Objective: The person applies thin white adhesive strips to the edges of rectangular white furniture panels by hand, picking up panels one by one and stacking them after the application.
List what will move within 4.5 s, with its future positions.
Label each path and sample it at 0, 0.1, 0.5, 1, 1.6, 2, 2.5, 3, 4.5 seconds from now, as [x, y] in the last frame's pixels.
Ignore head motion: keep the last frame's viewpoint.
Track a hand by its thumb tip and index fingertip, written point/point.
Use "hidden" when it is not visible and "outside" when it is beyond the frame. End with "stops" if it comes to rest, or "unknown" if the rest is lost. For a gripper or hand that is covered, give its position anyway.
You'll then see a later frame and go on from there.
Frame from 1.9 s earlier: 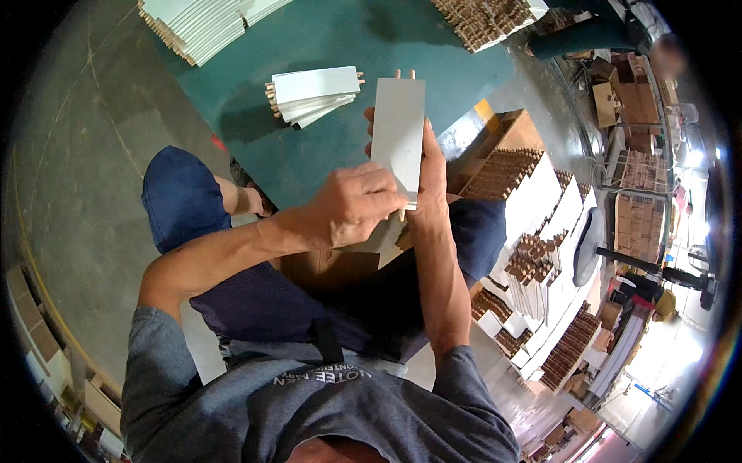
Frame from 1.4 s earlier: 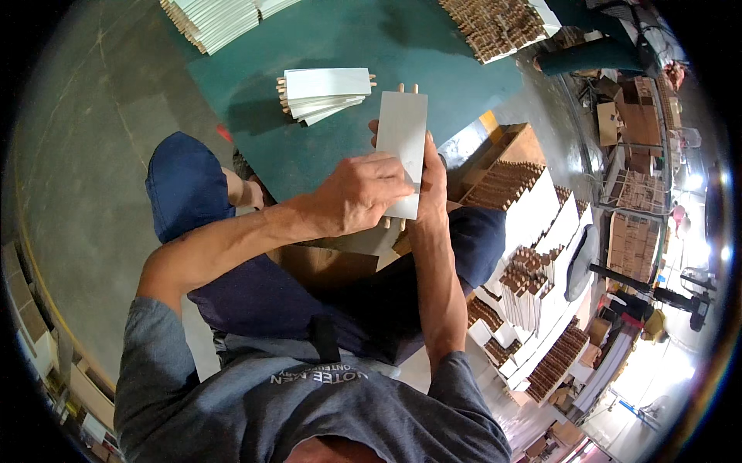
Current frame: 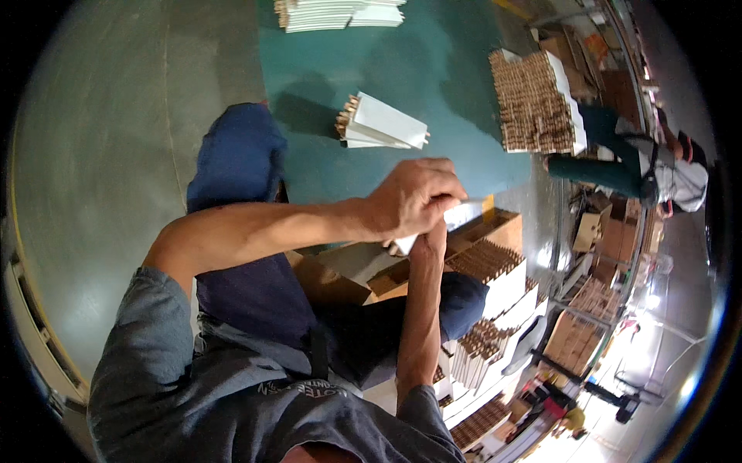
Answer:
white panel with dowels: [431, 228] [430, 167] [394, 116] stops
white panel with dowels: [424, 380] [424, 380] [424, 380] [424, 380] [424, 380] [424, 380] [424, 381] [421, 389] [439, 216]
thin metal scraper blade: [468, 201] [473, 208] [463, 179] [463, 182] [411, 146] [351, 140] [330, 136] [342, 144] [448, 156]
left hand: [457, 203]/[458, 200] [456, 208]/[460, 205] [448, 180]/[448, 175] [447, 180]/[450, 177] [411, 147]/[411, 136] [361, 133]/[361, 126] [337, 133]/[337, 127] [349, 137]/[348, 130] [433, 155]/[439, 152]
right hand: [438, 197]/[421, 186] [428, 187]/[412, 179] [418, 151]/[405, 148] [419, 154]/[407, 153] [464, 379]/[463, 376] [403, 378]/[394, 374] [411, 369]/[407, 368] [401, 380]/[401, 376] [446, 212]/[419, 187]

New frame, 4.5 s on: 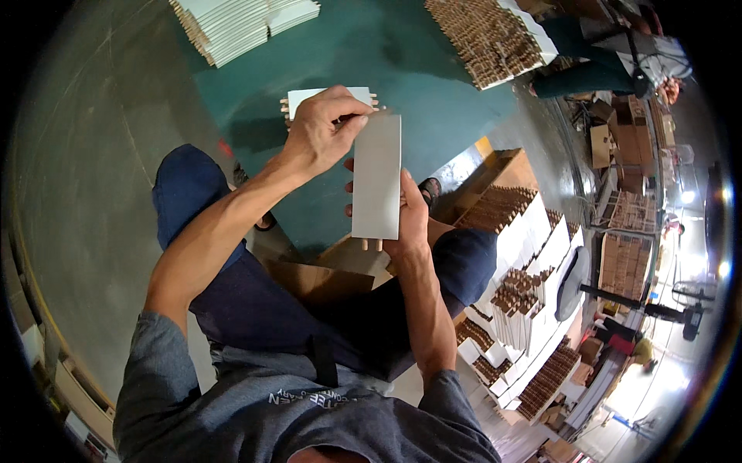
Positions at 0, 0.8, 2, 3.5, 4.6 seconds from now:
white panel with dowels: [377, 176] [397, 169] [386, 179] [380, 201] [414, 185]
thin metal scraper blade: [378, 112] [406, 201] [396, 128] [378, 129] [417, 262]
left hand: [361, 117]/[367, 113] [387, 193]/[398, 191] [384, 138]/[387, 133] [364, 134]/[370, 130] [390, 249]/[402, 248]
right hand: [403, 170]/[366, 156] [420, 170]/[391, 159] [413, 174]/[378, 161] [415, 170]/[375, 154] [443, 163]/[412, 139]

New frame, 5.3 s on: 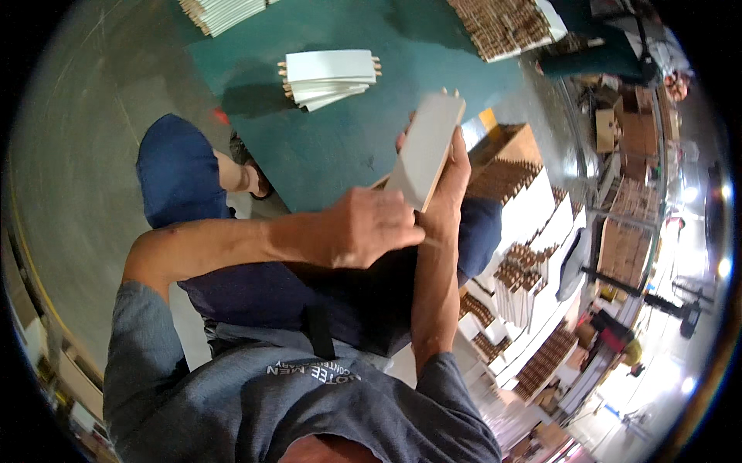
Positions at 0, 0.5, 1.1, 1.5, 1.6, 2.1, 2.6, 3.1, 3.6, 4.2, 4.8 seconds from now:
white panel with dowels: [424, 150] [401, 109] [332, 64] stops
white panel with dowels: [470, 326] [470, 326] [470, 326] [470, 326] [470, 326] [470, 326] [470, 326] [526, 329] [531, 355] [565, 307] [386, 154]
thin metal scraper blade: [429, 241] [417, 143] [392, 104] [394, 101] [378, 95] [335, 119] [303, 141] [285, 145] [312, 146] [370, 143] [377, 65]
left hand: [403, 232]/[414, 229] [392, 151]/[399, 138] [376, 117]/[377, 108] [370, 110]/[371, 102] [364, 105]/[368, 100] [345, 111]/[348, 103] [307, 138]/[309, 135] [288, 141]/[289, 140] [313, 144]/[314, 141] [370, 145]/[369, 141] [362, 71]/[366, 67]
right hand: [459, 130]/[434, 109] [401, 112]/[385, 110] [363, 84]/[358, 77] [388, 92]/[386, 86] [425, 106]/[420, 98] [490, 303]/[487, 298] [455, 327]/[446, 325] [458, 318]/[454, 317] [441, 340]/[446, 331] [551, 318]/[576, 282] [418, 151]/[379, 138]

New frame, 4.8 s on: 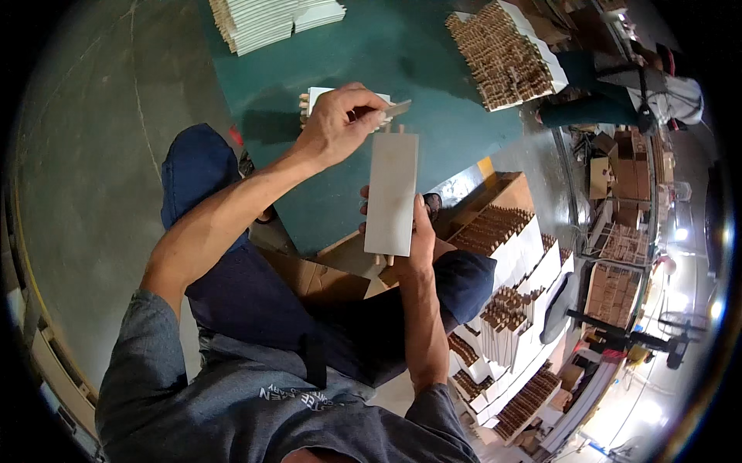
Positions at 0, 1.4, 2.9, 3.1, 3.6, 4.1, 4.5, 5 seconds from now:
white panel with dowels: [391, 193] [419, 172] [399, 185] [391, 195] [397, 198] [398, 200] [407, 196] [404, 194]
thin metal scraper blade: [394, 111] [419, 256] [384, 133] [390, 130] [395, 130] [388, 131] [399, 161] [406, 163]
left hand: [381, 115]/[384, 111] [400, 241]/[409, 240] [373, 143]/[372, 139] [376, 134]/[379, 129] [383, 141]/[385, 138] [376, 137]/[381, 132] [384, 169]/[391, 164] [390, 175]/[398, 172]
right hand: [422, 194]/[387, 178] [437, 178]/[409, 162] [434, 178]/[399, 155] [422, 181]/[387, 160] [422, 185]/[387, 169] [419, 182]/[383, 167] [424, 180]/[390, 167] [428, 178]/[393, 167]

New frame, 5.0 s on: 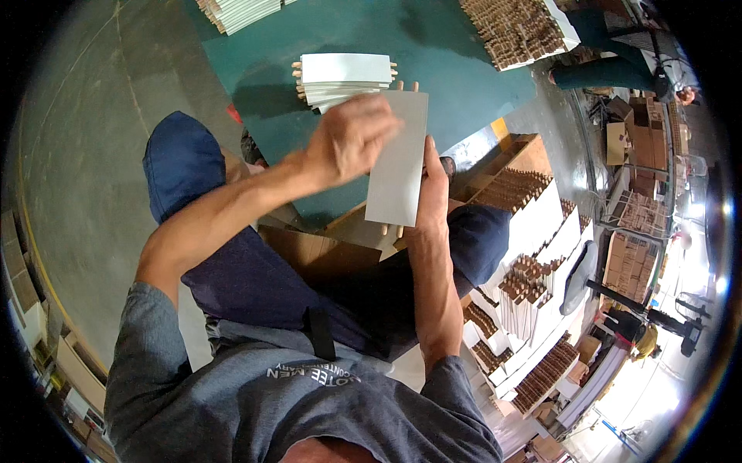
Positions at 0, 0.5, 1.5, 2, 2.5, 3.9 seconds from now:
white panel with dowels: [397, 159] [399, 155] [418, 147] [385, 127] [412, 144] [343, 67]
thin metal scraper blade: [405, 124] [420, 169] [431, 254] [422, 176] [373, 97] [296, 30]
left hand: [388, 138]/[397, 135] [397, 162]/[403, 162] [400, 255]/[416, 250] [399, 186]/[402, 171] [358, 106]/[366, 100] [293, 36]/[294, 25]
right hand: [432, 139]/[393, 130] [431, 136]/[393, 126] [445, 136]/[411, 117] [427, 147]/[403, 133] [444, 126]/[404, 113] [369, 87]/[357, 97]

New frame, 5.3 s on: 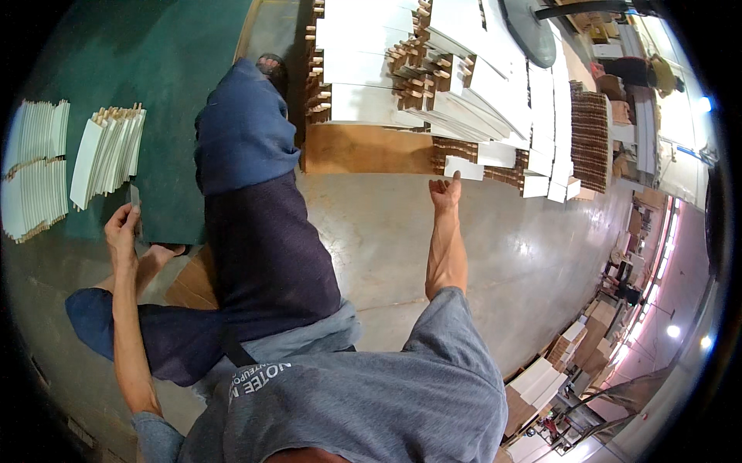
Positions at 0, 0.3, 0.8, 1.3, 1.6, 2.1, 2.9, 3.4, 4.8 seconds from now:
white panel with dowels: [464, 169] [467, 171] [466, 188] [539, 155] [175, 11] [108, 176] [111, 193] [105, 185] [106, 158]
thin metal scraper blade: [136, 208] [144, 214] [145, 206] [137, 166] [79, 164] [57, 173] [83, 172] [81, 164] hidden
left hand: [136, 208]/[138, 204] [143, 216]/[146, 214] [146, 206]/[149, 205] [134, 175]/[136, 169] [82, 175]/[84, 166] [59, 187]/[59, 178] [82, 185]/[81, 177] [90, 192]/[89, 178] [116, 237]/[110, 234]
right hand: [459, 171]/[444, 175] [457, 163]/[448, 165] [460, 197]/[457, 191] [523, 203]/[516, 134] [235, 7]/[164, 8] [121, 142]/[111, 179] [120, 158]/[117, 198] [120, 152]/[110, 185] [113, 124]/[102, 155]

